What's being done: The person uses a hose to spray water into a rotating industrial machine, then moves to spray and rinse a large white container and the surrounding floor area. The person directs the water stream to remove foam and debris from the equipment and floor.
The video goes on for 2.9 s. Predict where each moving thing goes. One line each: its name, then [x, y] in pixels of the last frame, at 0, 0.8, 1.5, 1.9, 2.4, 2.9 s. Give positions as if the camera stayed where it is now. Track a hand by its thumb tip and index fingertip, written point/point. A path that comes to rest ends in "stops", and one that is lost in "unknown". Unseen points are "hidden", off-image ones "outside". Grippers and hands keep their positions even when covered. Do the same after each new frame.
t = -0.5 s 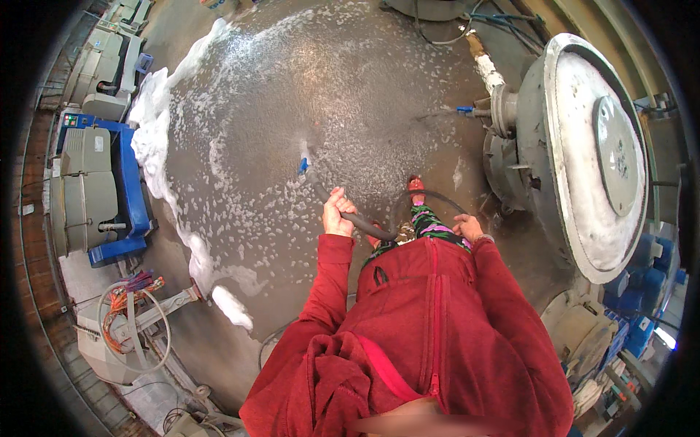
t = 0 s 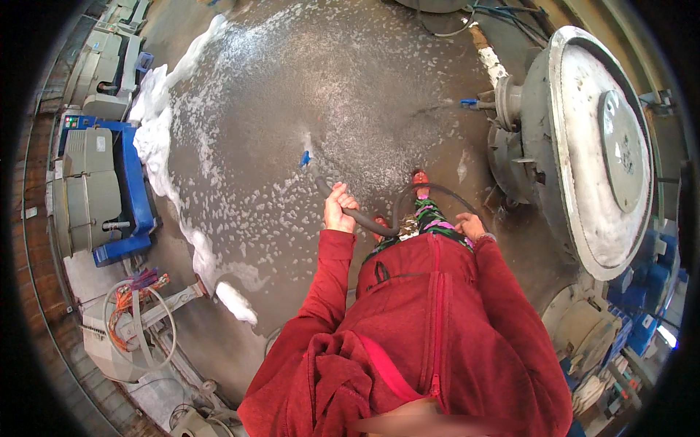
black water hose with blue nozzle valve: [381, 231] [399, 224] [410, 218] [413, 218] [413, 212] [413, 210]
left hand: [342, 185]/[337, 185] [358, 177]/[352, 179] [376, 170]/[371, 171] [376, 171]/[370, 173] [371, 163]/[371, 169] [354, 162]/[370, 163]
right hand: [464, 223]/[457, 216] [455, 221]/[454, 211] [468, 216]/[463, 208] [469, 213]/[463, 206] [470, 205]/[465, 200] [466, 209]/[465, 201]

